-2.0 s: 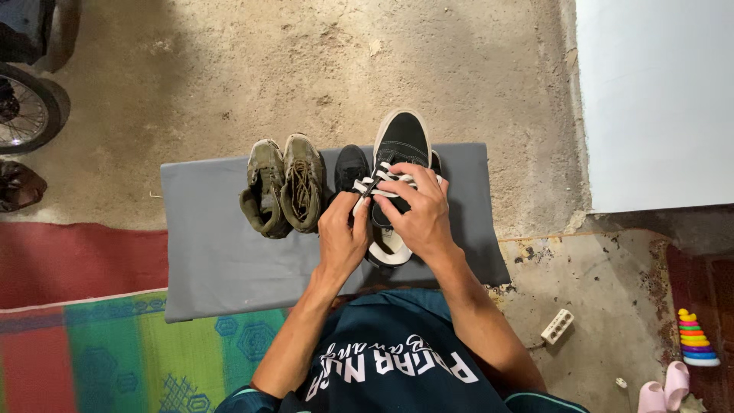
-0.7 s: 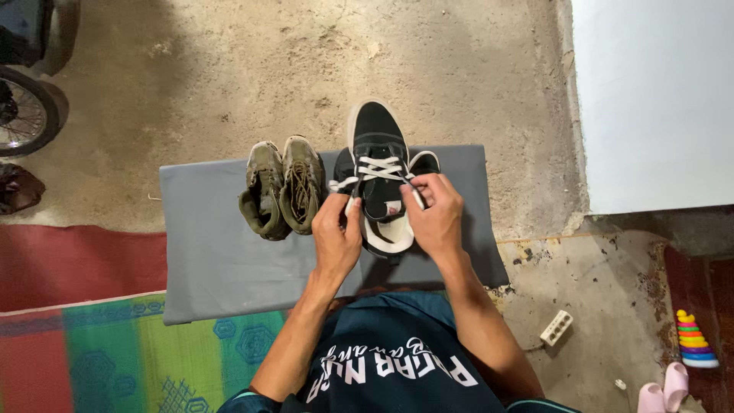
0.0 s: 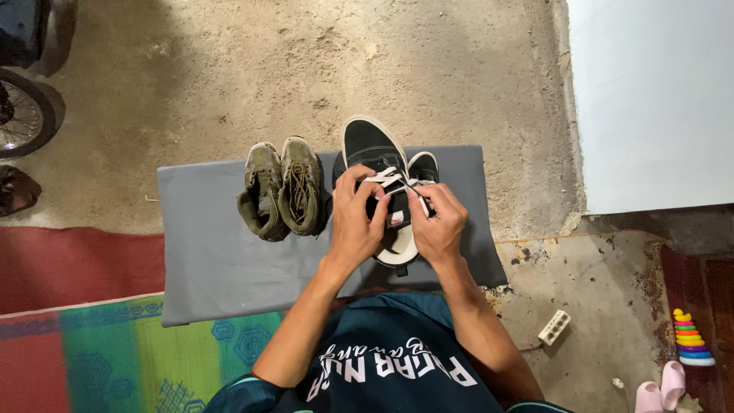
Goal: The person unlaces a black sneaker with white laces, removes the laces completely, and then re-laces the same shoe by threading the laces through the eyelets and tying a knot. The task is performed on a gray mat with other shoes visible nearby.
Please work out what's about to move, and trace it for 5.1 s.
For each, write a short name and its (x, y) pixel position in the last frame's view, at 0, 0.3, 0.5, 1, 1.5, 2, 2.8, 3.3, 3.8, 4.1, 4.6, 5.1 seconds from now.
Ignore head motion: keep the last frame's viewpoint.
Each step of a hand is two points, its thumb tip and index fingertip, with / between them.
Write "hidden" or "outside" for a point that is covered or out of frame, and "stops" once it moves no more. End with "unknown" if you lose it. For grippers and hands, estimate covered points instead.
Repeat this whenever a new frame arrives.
left hand: (385, 199)/(379, 196) (380, 205)/(370, 198) (391, 206)/(384, 196) (362, 214)/(356, 209) (370, 218)/(369, 218) (382, 211)/(377, 199) (365, 214)/(362, 200) (370, 205)/(371, 204) (388, 208)/(383, 194) (355, 200)/(358, 202) (369, 212)/(354, 209) (352, 207)/(351, 205)
right hand: (412, 191)/(416, 189) (407, 194)/(410, 191) (404, 196)/(408, 193) (403, 194)/(406, 191) (408, 192)/(413, 190) (407, 196)/(409, 190) (414, 190)/(417, 186) (412, 195)/(415, 190) (411, 196)/(414, 191) (414, 194)/(417, 190) (421, 190)/(422, 188) (387, 198)/(390, 182)

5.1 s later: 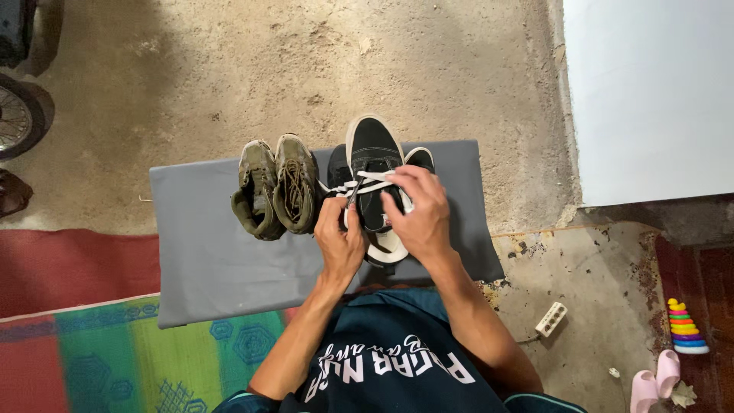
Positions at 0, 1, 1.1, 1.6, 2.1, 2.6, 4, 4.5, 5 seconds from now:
right hand: (385, 195)/(389, 179) (370, 198)/(374, 193) (369, 202)/(374, 193) (394, 186)/(401, 178) (371, 202)/(371, 177) (377, 201)/(381, 198) (384, 199)/(387, 173) (397, 177)/(403, 181) (375, 191)/(381, 188)

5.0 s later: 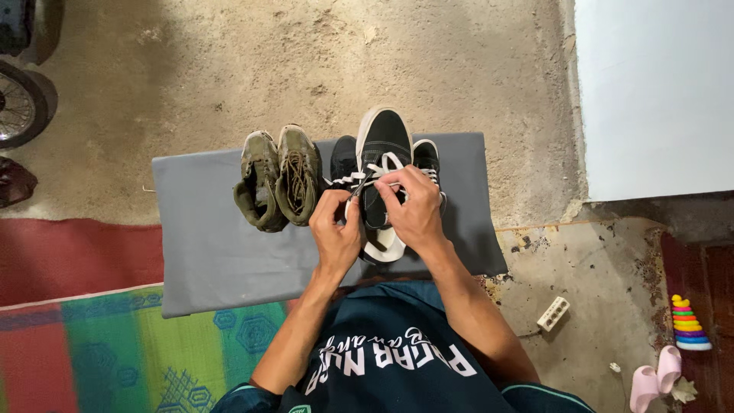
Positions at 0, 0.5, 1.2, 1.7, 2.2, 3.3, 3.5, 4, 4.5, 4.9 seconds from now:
left hand: (353, 199)/(350, 200) (343, 199)/(342, 199) (356, 196)/(347, 186) (377, 186)/(374, 178) (379, 188)/(375, 182) (377, 192)/(371, 195) (372, 191)/(365, 190) (381, 187)/(379, 183) (373, 187)/(370, 189) (374, 186)/(372, 187)
right hand: (377, 184)/(383, 181) (422, 165)/(433, 147) (410, 181)/(413, 183) (408, 185)/(412, 186) (408, 184)/(413, 184) (421, 180)/(424, 182) (420, 180)/(425, 182) (413, 185)/(417, 185) (405, 188)/(411, 189) (405, 188)/(410, 189)

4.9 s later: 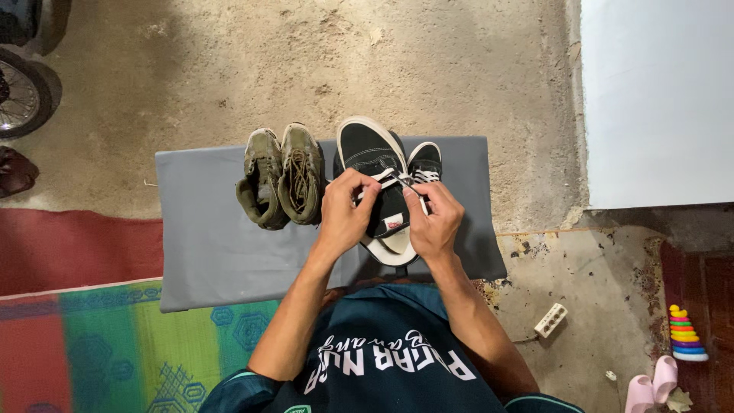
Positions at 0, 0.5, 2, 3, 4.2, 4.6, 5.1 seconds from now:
left hand: (376, 185)/(374, 186) (371, 193)/(366, 194) (371, 200)/(367, 199) (374, 194)/(367, 196) (387, 195)/(381, 192) (359, 189)/(352, 184) (371, 196)/(359, 205)

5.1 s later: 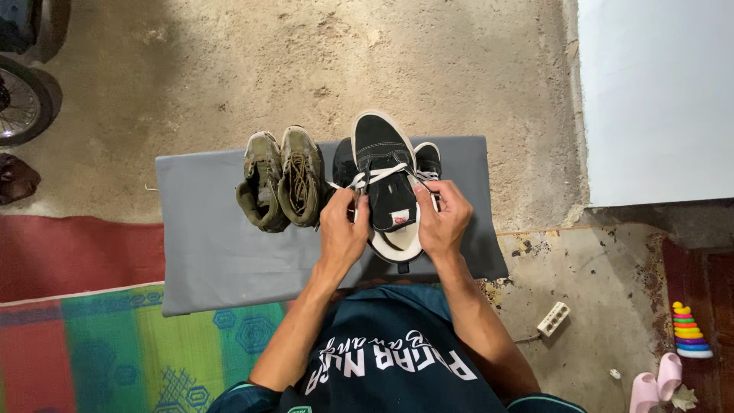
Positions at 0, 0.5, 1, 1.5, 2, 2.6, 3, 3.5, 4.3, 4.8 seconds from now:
white shoelace: (375, 176) (375, 181) (379, 180) (377, 180) (386, 181) (380, 178) (390, 179) (385, 179) (402, 180) (378, 188)
right hand: (419, 185)/(422, 187) (397, 191)/(399, 171) (409, 180)/(411, 178) (390, 197)/(392, 171) (418, 177)/(423, 175) (380, 199)/(384, 180) (402, 184)/(406, 186) (398, 188)/(394, 175) (432, 171)/(437, 173) (381, 200)/(385, 188)

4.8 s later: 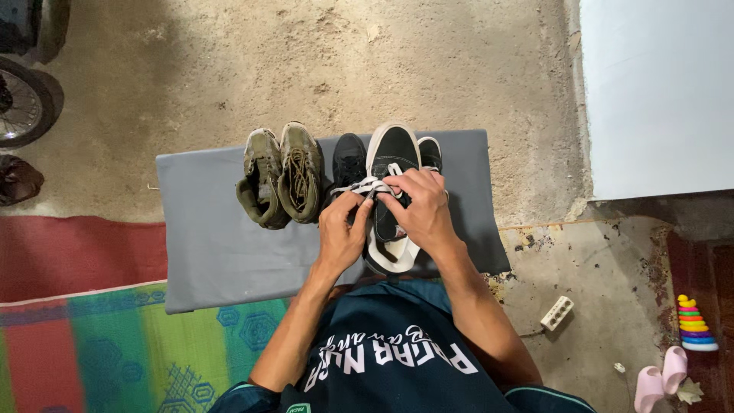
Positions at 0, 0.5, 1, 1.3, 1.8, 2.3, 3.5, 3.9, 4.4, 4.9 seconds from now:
black sneaker with white sole: (390, 196) (391, 196) (389, 196) (389, 195) (385, 191) (386, 192) (379, 191) (382, 190) (378, 186) (376, 185)
white shoelace: (378, 184) (397, 177) (379, 186) (392, 179) (409, 174) (406, 178) (408, 180) (411, 177) (420, 170) (442, 163)
left hand: (368, 201)/(363, 207) (364, 197)/(361, 204) (367, 199)/(362, 206) (366, 198)/(362, 203) (355, 194)/(353, 202) (357, 195)/(355, 203) (350, 193)/(348, 201) (346, 192)/(347, 201) (340, 191)/(342, 197) (337, 190)/(339, 194)
right hand: (382, 196)/(386, 183) (420, 173)/(423, 175) (383, 197)/(383, 182) (389, 184)/(395, 184) (415, 177)/(421, 173) (409, 180)/(412, 175) (407, 180)/(410, 181) (415, 175)/(415, 178) (436, 169)/(433, 171) (480, 159)/(475, 160)

